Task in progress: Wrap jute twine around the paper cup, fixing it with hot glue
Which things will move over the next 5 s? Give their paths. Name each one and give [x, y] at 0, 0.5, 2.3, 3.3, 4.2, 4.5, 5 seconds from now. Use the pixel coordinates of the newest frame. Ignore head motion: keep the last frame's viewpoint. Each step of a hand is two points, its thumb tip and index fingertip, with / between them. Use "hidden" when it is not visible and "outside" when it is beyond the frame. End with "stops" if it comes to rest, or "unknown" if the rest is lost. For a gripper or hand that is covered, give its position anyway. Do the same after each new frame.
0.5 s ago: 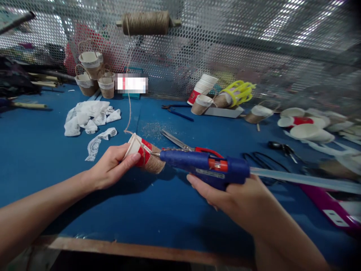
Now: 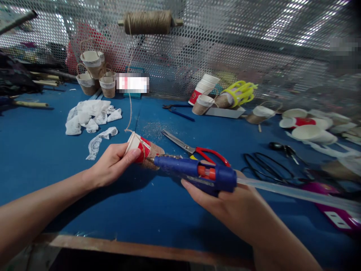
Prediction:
red and white paper cup partly wrapped in twine: [144, 151] [146, 154] [151, 163] [154, 171] [155, 173] [154, 172] [149, 158]
blue hot glue gun: [197, 172] [206, 166] hidden hidden [190, 133] stops
jute twine strand: [131, 113] [131, 113] [131, 113] [163, 115] [154, 125] [149, 123] [136, 122]
left hand: [139, 150]/[136, 164] [140, 153]/[139, 165] [143, 164]/[141, 174] [146, 162]/[149, 174] [146, 167]/[145, 183] [145, 166]/[142, 184] [144, 150]/[151, 157]
right hand: [200, 179]/[182, 184] [198, 179]/[185, 179] [156, 117]/[148, 132] [165, 134]/[169, 141] [157, 142]/[162, 150] [155, 145]/[162, 154] [165, 133]/[159, 141]

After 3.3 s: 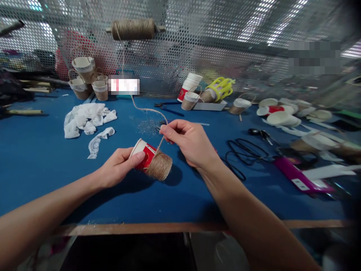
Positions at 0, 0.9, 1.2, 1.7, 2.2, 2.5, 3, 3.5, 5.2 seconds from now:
red and white paper cup partly wrapped in twine: [152, 160] [153, 161] [153, 160] [147, 150] [143, 140] [141, 142] [145, 147] [145, 148] [139, 147]
blue hot glue gun: hidden [180, 126] [180, 126] [180, 126] [180, 126] [180, 126] [180, 126] [180, 126] [182, 111]
jute twine strand: [155, 111] [149, 121] [144, 119] [132, 120] [127, 109] stops
left hand: [145, 153]/[148, 164] [145, 156]/[146, 171] [145, 156]/[143, 173] [142, 144]/[149, 149] [136, 133]/[145, 139] [140, 143]/[140, 137] [142, 155]/[145, 144] [142, 156]/[145, 146] [140, 140]/[143, 142]
right hand: [159, 127]/[163, 134] [152, 136]/[158, 143] [151, 139]/[158, 146] [159, 127]/[154, 135] [146, 151]/[150, 129] [145, 153]/[148, 132] [149, 155]/[148, 138] [150, 156]/[149, 140] [183, 124]/[185, 122]

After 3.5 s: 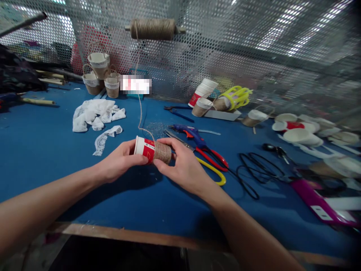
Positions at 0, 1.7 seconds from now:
blue hot glue gun: [192, 133] [196, 117]
left hand: [149, 160]/[153, 149] [148, 142]/[151, 145]
right hand: [157, 160]/[158, 144] [195, 131]/[197, 129]

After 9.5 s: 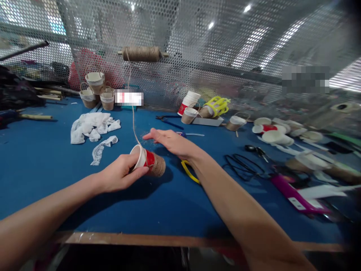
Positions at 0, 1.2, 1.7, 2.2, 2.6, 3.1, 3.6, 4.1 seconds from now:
red and white paper cup partly wrapped in twine: [148, 162] [149, 169] [154, 175] stops
jute twine strand: [134, 123] [162, 112] [160, 119] [158, 123] [157, 126] [156, 125] [154, 128] [153, 128]
left hand: [147, 168]/[143, 172] [150, 157]/[150, 165] [154, 167]/[152, 175] [154, 171]/[152, 179] [152, 174]/[153, 181] [150, 175]/[152, 182] [150, 178]/[148, 186] [149, 178]/[147, 185]
right hand: [150, 132]/[147, 140] [164, 141]/[165, 146] [159, 141]/[160, 145] [156, 143]/[159, 149] [155, 147]/[156, 152] [156, 146]/[157, 151] [153, 151]/[154, 156] [152, 153]/[154, 158]

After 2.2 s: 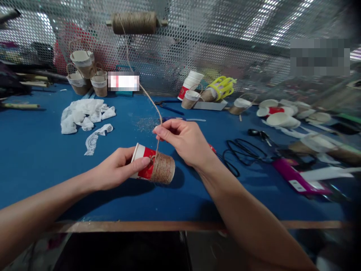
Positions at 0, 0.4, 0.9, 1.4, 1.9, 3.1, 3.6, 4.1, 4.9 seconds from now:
red and white paper cup partly wrapped in twine: [154, 165] [154, 165] [153, 162] [154, 165] [153, 163] [137, 140] [140, 138] [144, 144] [144, 146]
jute twine strand: [154, 105] [153, 110] [152, 108] [150, 112] [149, 112] [129, 106] stops
left hand: [150, 159]/[150, 167] [149, 162]/[150, 169] [147, 163]/[149, 170] [146, 167]/[145, 175] [146, 166]/[144, 174] [132, 126]/[138, 133] [141, 146]/[143, 138] [144, 156]/[145, 148] [145, 157]/[146, 150]
right hand: [152, 129]/[156, 135] [151, 133]/[154, 139] [152, 132]/[154, 138] [149, 138]/[151, 143] [148, 140]/[151, 145] [142, 151]/[144, 123] [147, 144]/[150, 128] [145, 150]/[144, 130] [149, 144]/[146, 131]

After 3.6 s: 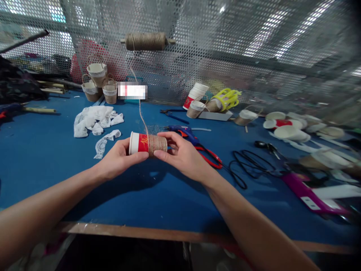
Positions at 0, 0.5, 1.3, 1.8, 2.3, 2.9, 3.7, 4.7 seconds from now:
red and white paper cup partly wrapped in twine: [148, 145] [151, 151] [151, 153] [154, 161] [164, 193] [157, 166] [152, 155] [147, 151]
blue hot glue gun: [186, 133] [186, 133] [186, 133] [186, 133] [186, 133] [186, 131] [198, 130] [193, 157]
jute twine strand: [141, 114] [141, 114] [141, 114] [141, 114] [141, 122] [136, 116] stops
left hand: [150, 153]/[151, 145] [151, 163]/[152, 155] [153, 164]/[153, 157] [154, 169]/[152, 164] [159, 204]/[161, 201] [157, 173]/[159, 168] [151, 165]/[153, 163] [151, 158]/[153, 152]
right hand: [155, 152]/[158, 136] [152, 157]/[152, 138] [156, 152]/[153, 139] [160, 140]/[152, 140] [136, 134]/[136, 138] [181, 130]/[183, 132] [187, 144]/[185, 142] [183, 162]/[186, 171]

